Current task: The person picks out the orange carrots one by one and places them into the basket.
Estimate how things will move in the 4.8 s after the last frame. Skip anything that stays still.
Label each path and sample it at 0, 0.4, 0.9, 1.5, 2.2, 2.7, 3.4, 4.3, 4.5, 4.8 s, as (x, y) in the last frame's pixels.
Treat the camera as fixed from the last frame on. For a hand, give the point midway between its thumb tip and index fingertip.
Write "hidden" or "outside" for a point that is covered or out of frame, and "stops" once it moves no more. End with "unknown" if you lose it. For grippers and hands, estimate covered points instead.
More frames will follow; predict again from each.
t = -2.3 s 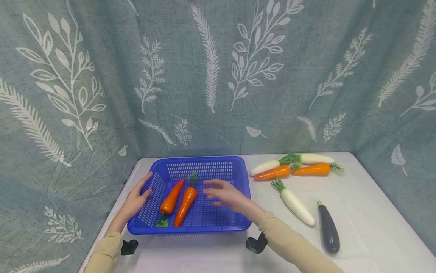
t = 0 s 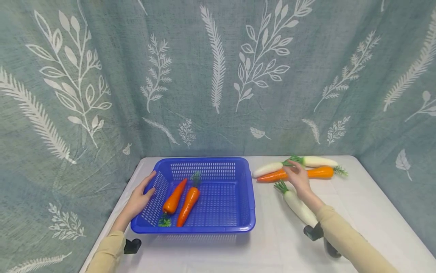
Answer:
orange carrot: (276, 176) (276, 176) (276, 176) (276, 176) (276, 177) (275, 177) (276, 178) (283, 173) stops
right hand: (276, 163) (285, 165) (286, 168) (280, 169) (278, 172) (278, 172) (278, 173) (285, 170) (286, 168) (288, 165)

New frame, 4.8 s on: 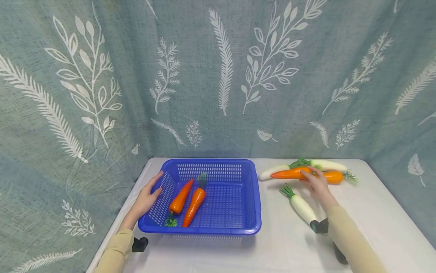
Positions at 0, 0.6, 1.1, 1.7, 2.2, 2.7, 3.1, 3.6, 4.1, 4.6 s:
orange carrot: (292, 174) (295, 169) (293, 169) (287, 168) (282, 168) (273, 172) (264, 175) (251, 180) (240, 185) (229, 188)
right hand: (294, 168) (294, 161) (294, 161) (288, 160) (283, 160) (272, 161) (263, 163) (251, 167) (242, 170) (231, 173)

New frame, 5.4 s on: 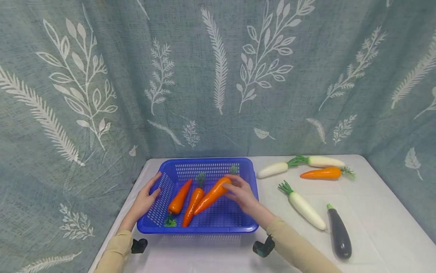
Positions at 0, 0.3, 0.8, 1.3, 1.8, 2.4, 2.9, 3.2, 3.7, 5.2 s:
orange carrot: (214, 195) (211, 197) (207, 203) (205, 205) (199, 207) (197, 207) stops
right hand: (216, 179) (213, 181) (205, 186) (201, 188) (195, 189) (197, 192) (194, 194) (191, 194) (192, 193) (196, 190)

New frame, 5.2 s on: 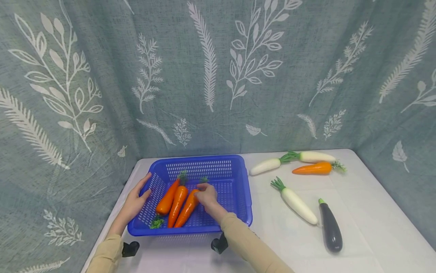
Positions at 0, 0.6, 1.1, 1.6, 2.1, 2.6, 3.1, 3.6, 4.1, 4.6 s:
right hand: (189, 189) (189, 190) (190, 188) (189, 188) (191, 187) (198, 187) (209, 185) (218, 182) (226, 181) (235, 179)

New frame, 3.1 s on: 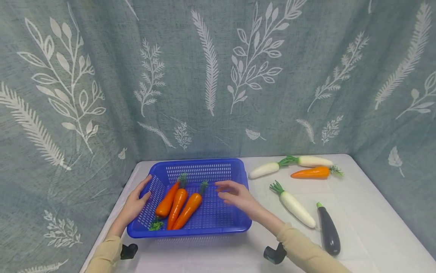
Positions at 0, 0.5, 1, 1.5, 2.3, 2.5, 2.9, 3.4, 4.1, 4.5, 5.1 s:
right hand: (209, 188) (219, 185) (226, 184) (235, 182) (258, 179) (267, 175) (279, 173) (297, 171) (316, 170) stops

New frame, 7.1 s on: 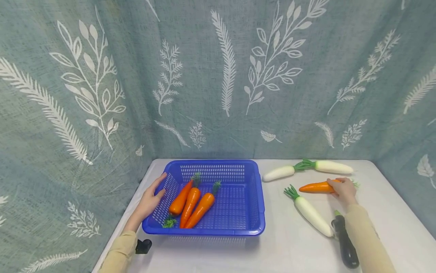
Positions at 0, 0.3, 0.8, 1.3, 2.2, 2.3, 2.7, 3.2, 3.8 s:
orange carrot: (322, 187) (322, 188) (322, 189) (324, 187) (323, 176) (321, 175) (314, 175) (302, 176) (290, 176)
right hand: (321, 180) (321, 180) (323, 180) (325, 179) (322, 168) (321, 167) (313, 165) (300, 164) (289, 164)

